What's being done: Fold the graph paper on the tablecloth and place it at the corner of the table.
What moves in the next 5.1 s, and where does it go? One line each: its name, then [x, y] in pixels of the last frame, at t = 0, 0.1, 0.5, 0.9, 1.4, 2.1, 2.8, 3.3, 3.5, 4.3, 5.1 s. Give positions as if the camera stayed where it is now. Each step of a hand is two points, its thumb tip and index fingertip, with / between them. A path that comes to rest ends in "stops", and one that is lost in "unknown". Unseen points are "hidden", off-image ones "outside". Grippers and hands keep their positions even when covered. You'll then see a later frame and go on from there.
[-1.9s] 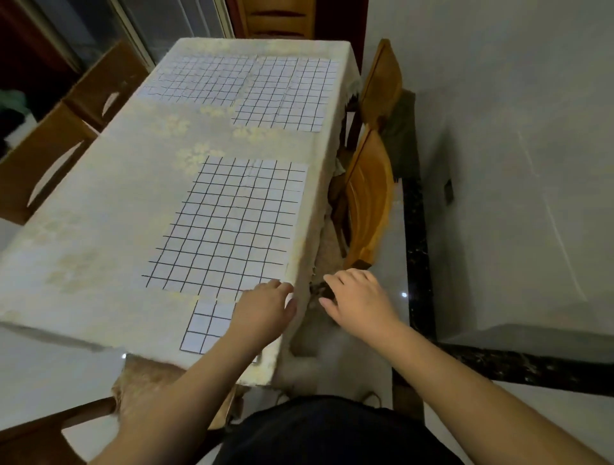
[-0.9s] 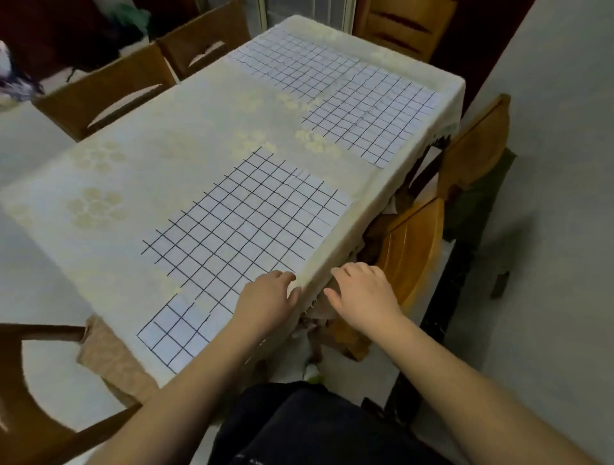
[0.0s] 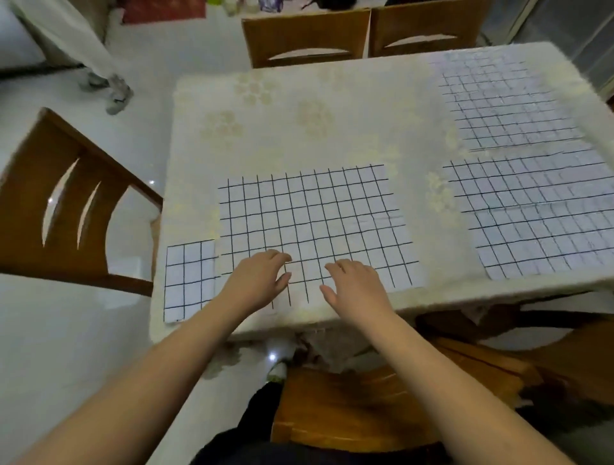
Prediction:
white graph paper with black grid: [313, 234] [313, 234] [313, 234] [313, 234] [314, 234] [316, 231] [316, 212] [318, 203] [321, 232] [322, 244] [324, 251]
left hand: [290, 270]/[291, 254] [287, 272]/[288, 256] [282, 257]/[278, 240] [273, 250]/[275, 231] [264, 241]/[263, 239] [266, 228]/[264, 232] [244, 208]/[244, 207] [234, 212]/[232, 214] [239, 263]/[245, 259] [239, 266]/[246, 257] [248, 257]/[264, 246]
right hand: [320, 282]/[325, 261] [325, 280]/[327, 259] [325, 249]/[321, 231] [337, 234]/[333, 220] [352, 229]/[355, 224] [359, 219]/[359, 219] [384, 198]/[382, 197] [413, 206]/[399, 202] [406, 252]/[392, 244] [326, 293]/[317, 262] [332, 284]/[337, 272]

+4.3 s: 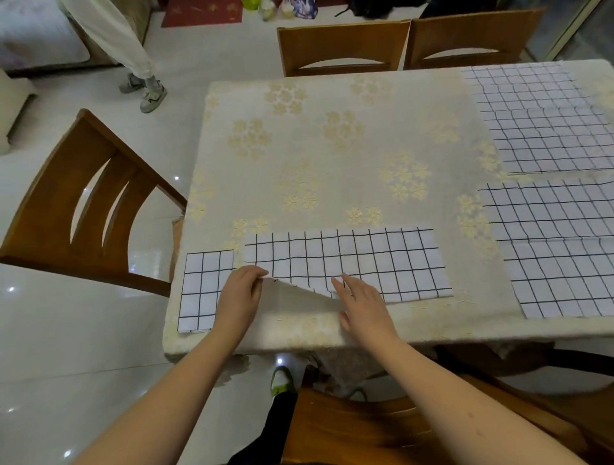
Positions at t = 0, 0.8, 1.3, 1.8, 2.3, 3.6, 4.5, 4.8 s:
white graph paper with black grid: [343, 264] [345, 271] [342, 272] [343, 276] [338, 250] [335, 266] [323, 271] [323, 272]
left hand: [257, 281]/[264, 272] [266, 272]/[283, 261] [334, 233]/[330, 230] [338, 234]/[333, 235] [325, 195]/[332, 190] [289, 289]/[286, 285] [281, 301]/[273, 294] [280, 304]/[273, 294]
right hand: [344, 315]/[337, 282] [351, 307]/[357, 294] [352, 309]/[346, 310] [356, 305]/[352, 306] [385, 258]/[375, 264] [370, 311]/[362, 314] [359, 310]/[358, 321] [358, 319]/[360, 322]

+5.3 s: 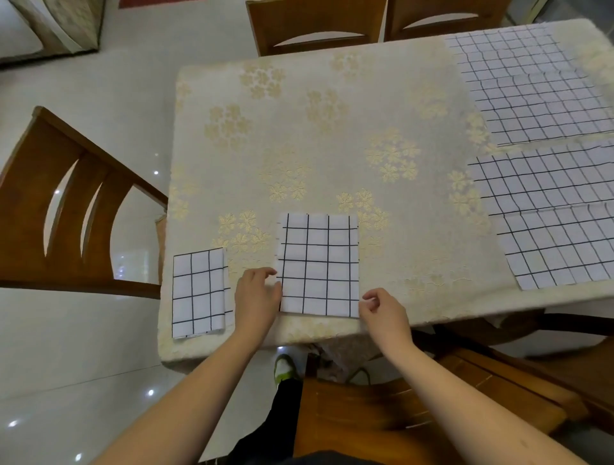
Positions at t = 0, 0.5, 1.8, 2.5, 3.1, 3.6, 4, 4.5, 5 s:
white graph paper with black grid: [319, 264] [319, 264] [319, 261] [332, 201] [328, 267] [328, 267] [328, 267] [329, 268] [321, 269]
left hand: [278, 283]/[274, 271] [314, 293]/[318, 264] [280, 248]/[274, 243] [283, 203]/[282, 198] [287, 275]/[284, 274] [320, 274]/[323, 251] [317, 273]/[323, 248] [314, 252]/[311, 232] [302, 247]/[296, 236]
right hand: [363, 302]/[362, 296] [329, 294]/[337, 267] [357, 254]/[364, 253] [375, 222]/[375, 216] [377, 284]/[374, 277] [335, 271]/[341, 245] [337, 275]/[348, 250] [348, 262]/[360, 243] [353, 270]/[353, 267]

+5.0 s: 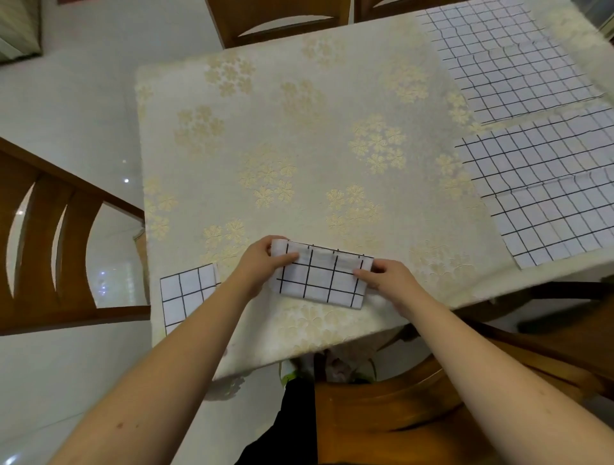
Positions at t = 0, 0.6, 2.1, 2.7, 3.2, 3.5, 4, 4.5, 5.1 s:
white graph paper with black grid: [321, 274] [334, 297] outside [124, 397] [172, 339] [182, 327] [196, 319] stops
left hand: [298, 253]/[291, 242] [298, 291]/[299, 274] outside/[69, 445] [71, 373]/[75, 370] [147, 297]/[150, 298] [172, 283]/[171, 283] [189, 277]/[184, 273] [192, 263]/[201, 250] [191, 313]/[221, 292]
right hand: [354, 271]/[353, 268] [372, 290]/[371, 286] outside [168, 411]/[171, 416] [192, 375]/[192, 379] [191, 369]/[191, 372] [208, 352]/[210, 362] [208, 354]/[209, 373] [195, 318]/[230, 314]

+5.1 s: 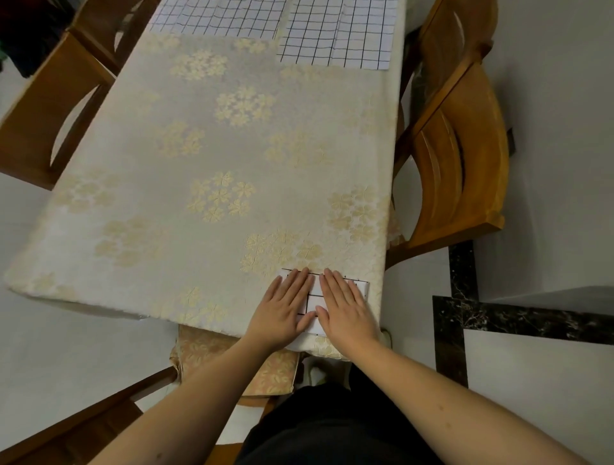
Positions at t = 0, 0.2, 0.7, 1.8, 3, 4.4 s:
left hand: [312, 311]/[306, 276] [313, 309]/[307, 275] [309, 306]/[297, 271] [309, 404]/[282, 385] outside outside
right hand: [319, 306]/[328, 279] [319, 306]/[328, 277] [321, 305]/[333, 275] [334, 404]/[334, 373] outside outside

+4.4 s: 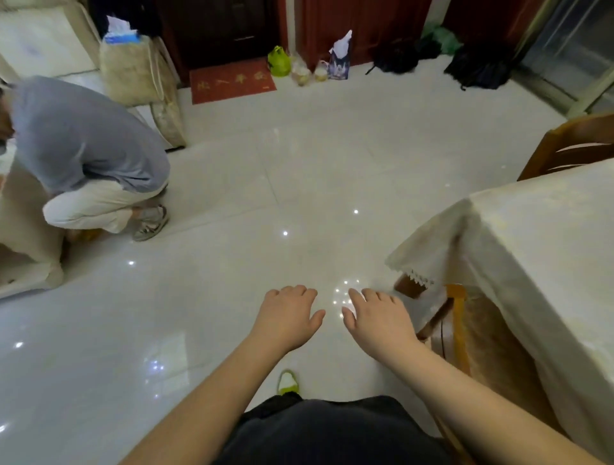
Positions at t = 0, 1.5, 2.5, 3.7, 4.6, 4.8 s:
left hand: [322, 306]/[313, 288] [410, 100]/[405, 106] [512, 63]/[511, 68] outside outside outside
right hand: [343, 304]/[350, 287] [425, 106]/[433, 111] [527, 61]/[533, 70] outside outside outside

